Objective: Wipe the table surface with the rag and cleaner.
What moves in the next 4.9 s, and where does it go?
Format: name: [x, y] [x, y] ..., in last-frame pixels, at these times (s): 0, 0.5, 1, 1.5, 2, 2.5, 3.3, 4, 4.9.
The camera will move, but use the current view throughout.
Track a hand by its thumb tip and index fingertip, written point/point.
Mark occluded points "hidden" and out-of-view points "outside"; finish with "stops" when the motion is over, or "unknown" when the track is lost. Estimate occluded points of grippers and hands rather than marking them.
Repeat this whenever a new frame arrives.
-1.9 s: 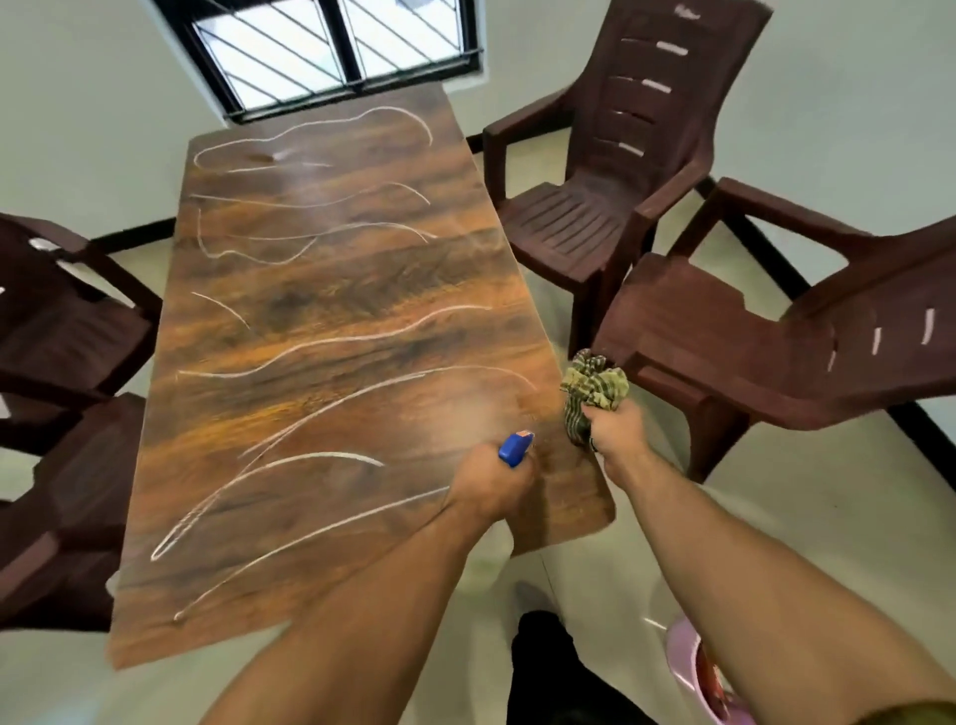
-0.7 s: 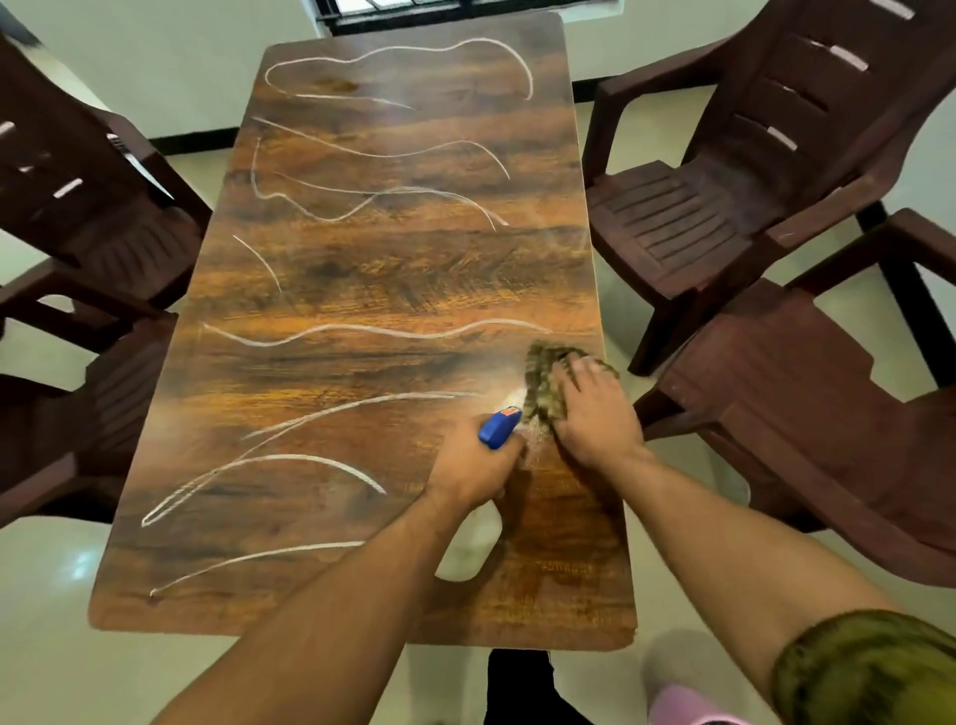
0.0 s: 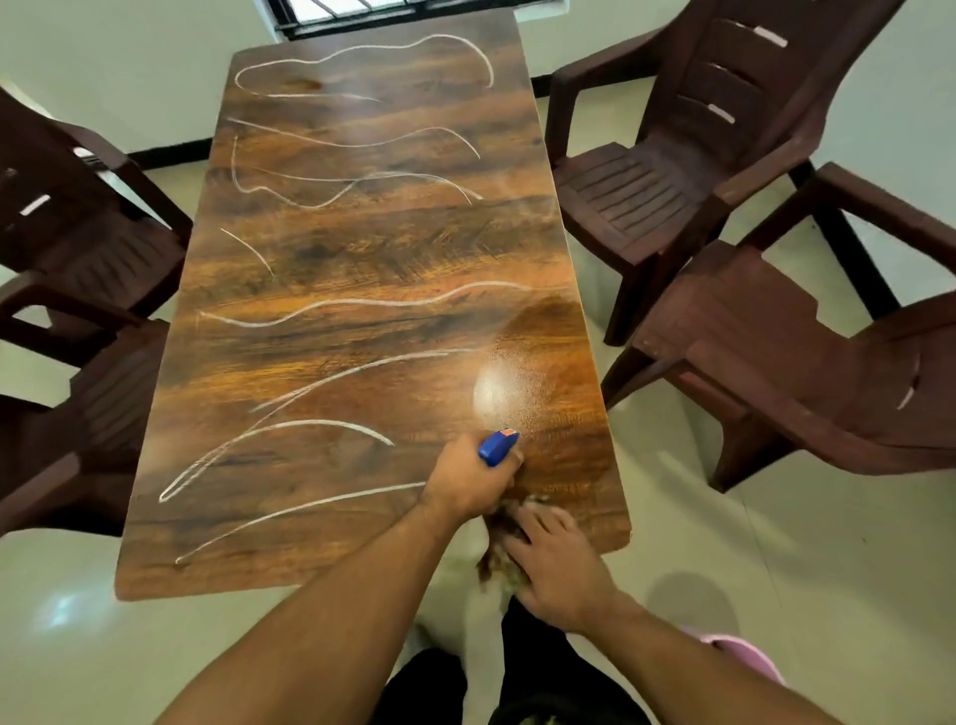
spray bottle with blue nozzle: [472, 528] [376, 606] [295, 608] [241, 632] [190, 653] [143, 594] [39, 556] [46, 485] [116, 408]
green striped rag: [511, 541] [463, 552] [400, 476] [452, 484] [438, 476] [287, 530] [234, 522] [162, 478] [188, 426]
left hand: [513, 453]/[498, 475] [435, 539]/[419, 558] [349, 541]/[323, 562] [285, 568]/[284, 578] [236, 577]/[230, 589] [193, 518]/[175, 545] [102, 528]/[73, 532] [79, 481]/[84, 479] [184, 414]/[176, 410]
right hand: [511, 581]/[506, 546] [460, 609]/[457, 554] [390, 523]/[398, 470] [412, 500]/[460, 470] [404, 496]/[454, 472] [291, 559]/[299, 511] [196, 549]/[251, 521] [105, 521]/[157, 492] [160, 427]/[198, 404]

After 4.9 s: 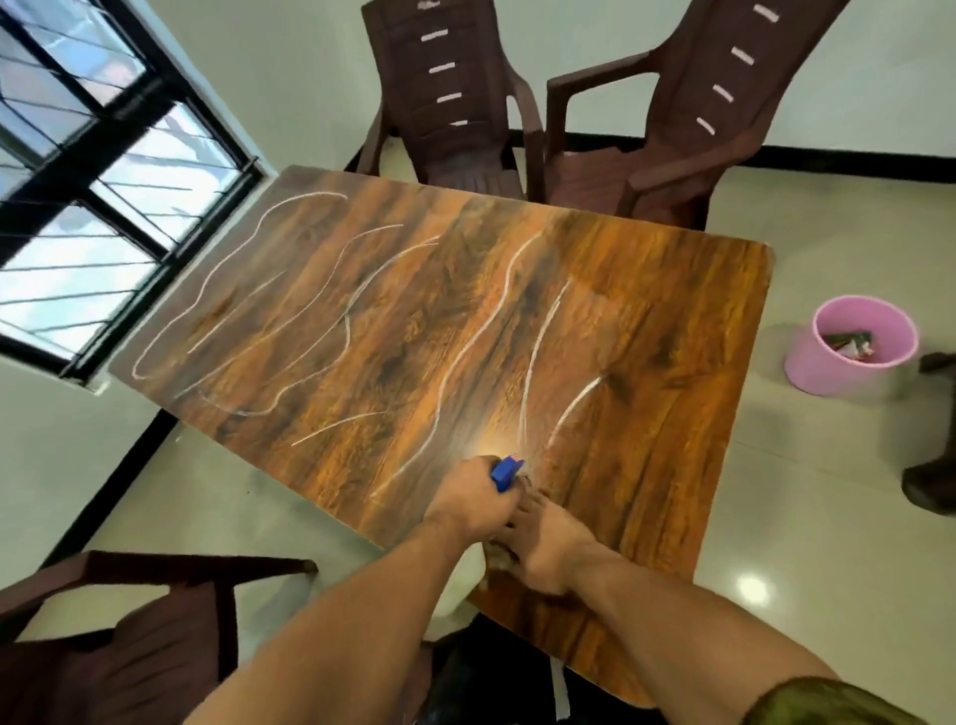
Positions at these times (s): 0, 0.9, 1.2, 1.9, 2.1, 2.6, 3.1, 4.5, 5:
spray bottle with blue nozzle: [471, 553] [437, 392] [413, 384] [472, 313] [472, 295] [466, 256] [438, 247] [300, 447] [257, 482]
green striped rag: [508, 526] [555, 355] [492, 389] [530, 323] [609, 280] [571, 220] [504, 203] [362, 461] [345, 485]
left hand: [521, 482]/[510, 492] [492, 354]/[478, 358] [474, 352]/[453, 357] [526, 283]/[510, 291] [526, 261]/[505, 265] [504, 215]/[494, 224] [475, 205]/[467, 213] [356, 430]/[347, 435] [308, 480]/[297, 478]
right hand: [498, 547]/[485, 514] [528, 371]/[560, 345] [472, 409]/[508, 383] [529, 334]/[542, 301] [577, 295]/[622, 281] [552, 232]/[584, 214] [492, 219]/[508, 195] [350, 475]/[375, 439] [329, 514]/[358, 472]

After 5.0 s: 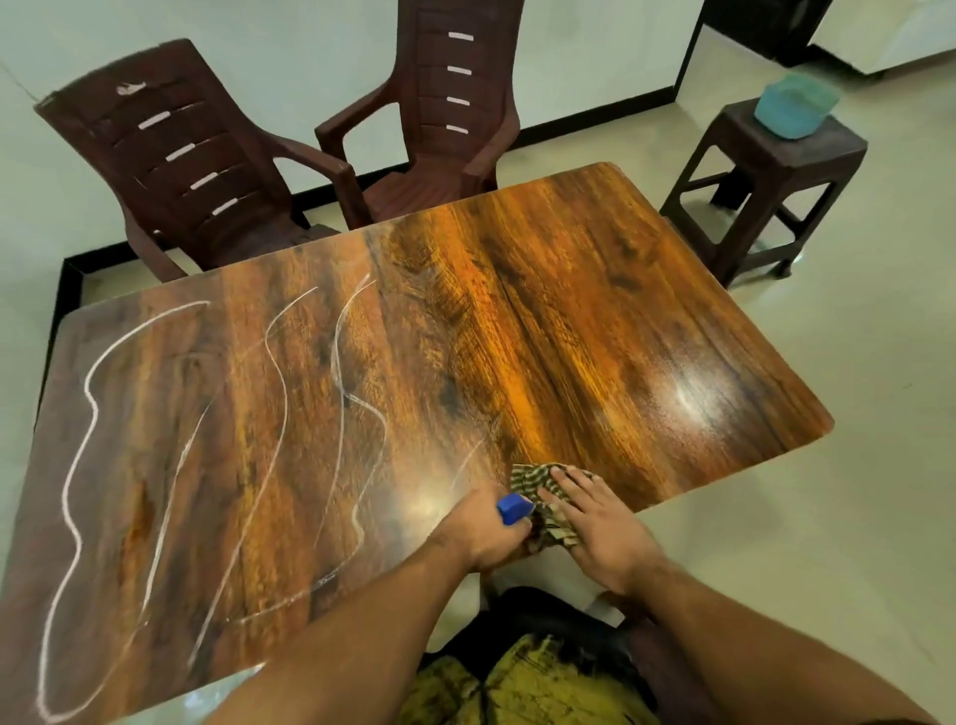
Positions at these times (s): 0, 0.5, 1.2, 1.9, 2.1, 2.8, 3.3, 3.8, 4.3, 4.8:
spray bottle with blue nozzle: [475, 577] [436, 578] [321, 611] [280, 618] [298, 579] [344, 440] [337, 364] [335, 311] [330, 293] [312, 293]
green striped rag: [548, 499] [502, 504] [459, 531] [410, 513] [387, 532] [455, 362] [417, 300] [417, 248] [399, 237] [377, 231]
left hand: [527, 519]/[513, 529] [487, 511]/[475, 522] [390, 552]/[365, 565] [346, 554]/[334, 565] [362, 515]/[352, 525] [383, 379]/[367, 391] [366, 308]/[351, 323] [354, 266]/[340, 272] [346, 247]/[335, 253] [321, 243]/[316, 253]
right hand: [565, 532]/[543, 481] [515, 552]/[492, 494] [473, 561]/[469, 505] [397, 548]/[424, 496] [382, 555]/[394, 497] [433, 387]/[458, 352] [401, 321]/[417, 294] [409, 270]/[426, 242] [402, 250]/[407, 226] [382, 239]/[380, 217]

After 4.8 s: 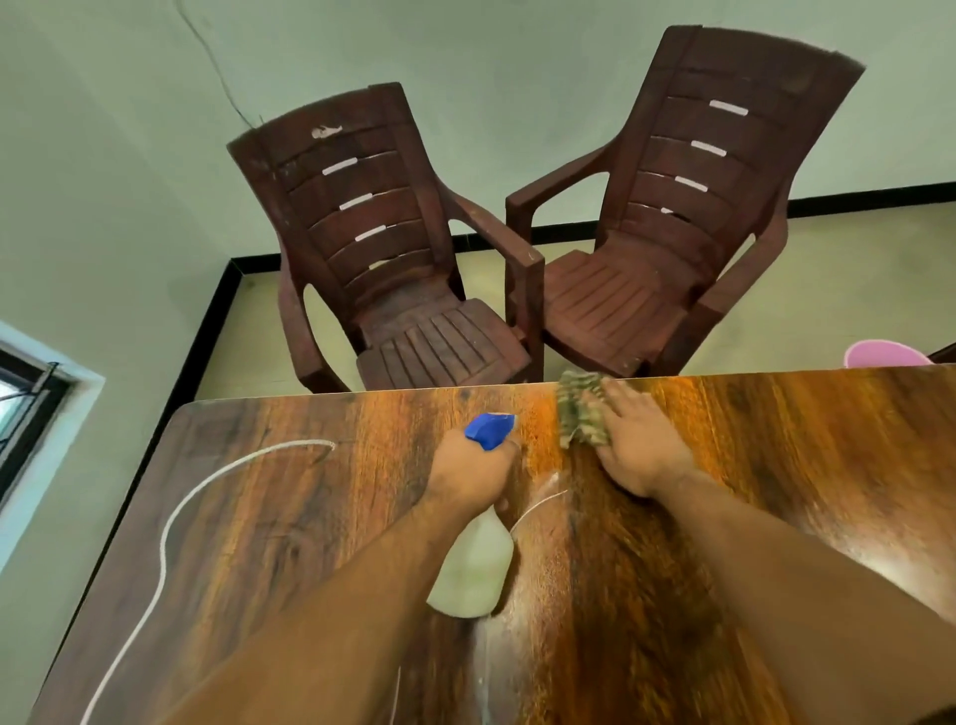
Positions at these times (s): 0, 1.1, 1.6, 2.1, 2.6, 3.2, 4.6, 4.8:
spray bottle with blue nozzle: [481, 528] outside outside outside outside outside outside outside
green striped rag: [584, 408] [552, 597] outside outside outside outside outside outside
left hand: [511, 441]/[500, 457] [476, 661]/[465, 675] outside outside outside outside outside outside
right hand: [593, 428]/[593, 385] [565, 640]/[563, 568] outside outside outside outside outside outside

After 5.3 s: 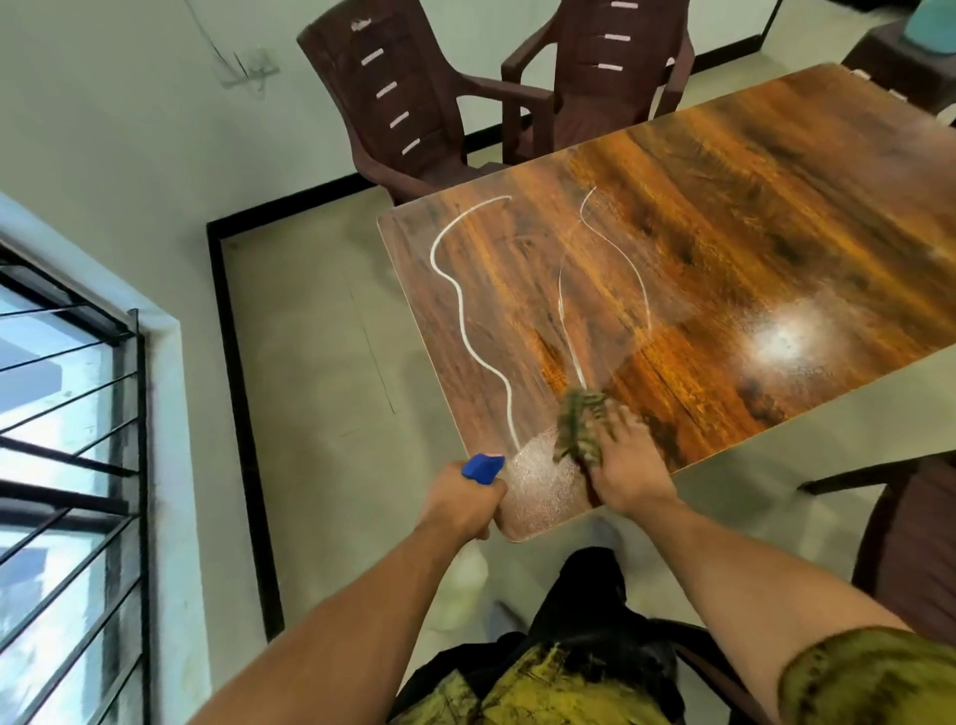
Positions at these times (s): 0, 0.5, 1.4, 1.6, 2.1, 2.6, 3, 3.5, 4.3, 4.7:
spray bottle with blue nozzle: [468, 550] [458, 548] [466, 409] [467, 370] [500, 297] [515, 265] [563, 264] [569, 249] [537, 206] [517, 175]
green striped rag: [583, 426] [530, 482] [606, 344] [494, 391] [578, 325] [543, 314] [612, 310] [685, 286] [642, 251] [539, 203]
left hand: [495, 490]/[490, 497] [492, 481]/[484, 492] [516, 374]/[497, 374] [518, 341]/[502, 340] [560, 286]/[539, 283] [573, 270]/[561, 261] [616, 267]/[607, 265] [621, 253]/[614, 243] [585, 204]/[577, 194] [564, 168]/[557, 164]
right hand: [588, 448]/[591, 410] [551, 504]/[538, 456] [580, 356]/[620, 339] [485, 391]/[493, 373] [543, 333]/[596, 326] [521, 318]/[565, 318] [587, 323]/[629, 315] [651, 288]/[700, 290] [625, 261]/[663, 251] [530, 201]/[548, 189]

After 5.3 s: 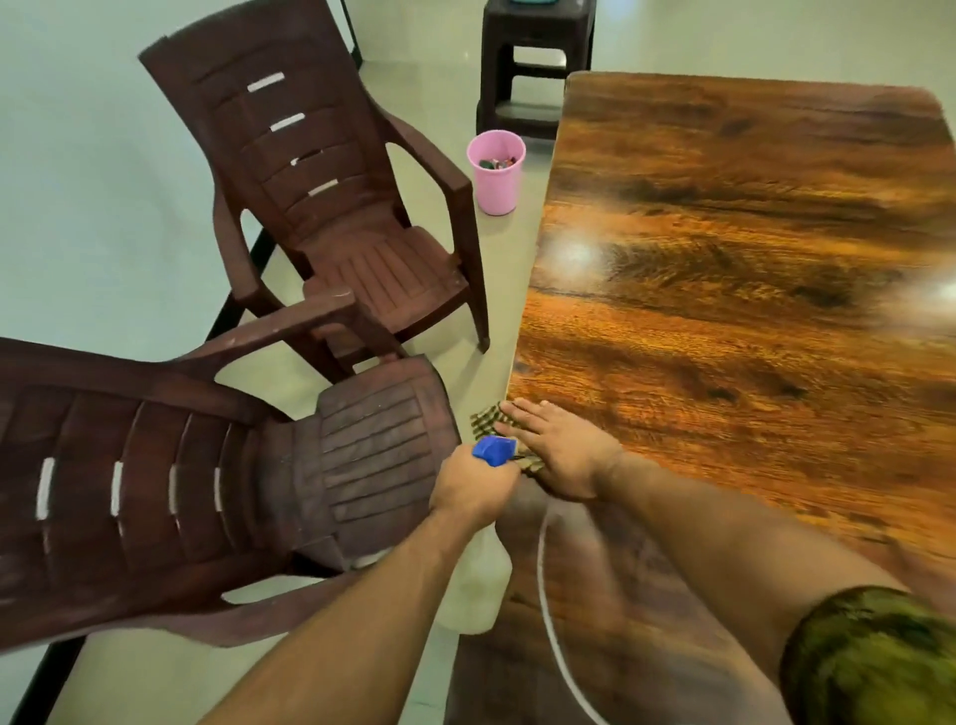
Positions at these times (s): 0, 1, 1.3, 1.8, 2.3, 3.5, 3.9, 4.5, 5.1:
spray bottle with blue nozzle: [481, 544] outside outside outside outside outside outside outside [471, 714]
green striped rag: [505, 431] [841, 630] outside outside outside outside [785, 656] [643, 640] [529, 636]
left hand: [514, 467]/[499, 478] [731, 672]/[690, 674] outside outside outside outside outside [633, 693]/[618, 689] [521, 635]/[509, 636]
right hand: [531, 462]/[497, 415] [809, 669]/[863, 631] outside outside outside outside [755, 693]/[818, 650] [647, 695]/[660, 612] [522, 664]/[513, 588]

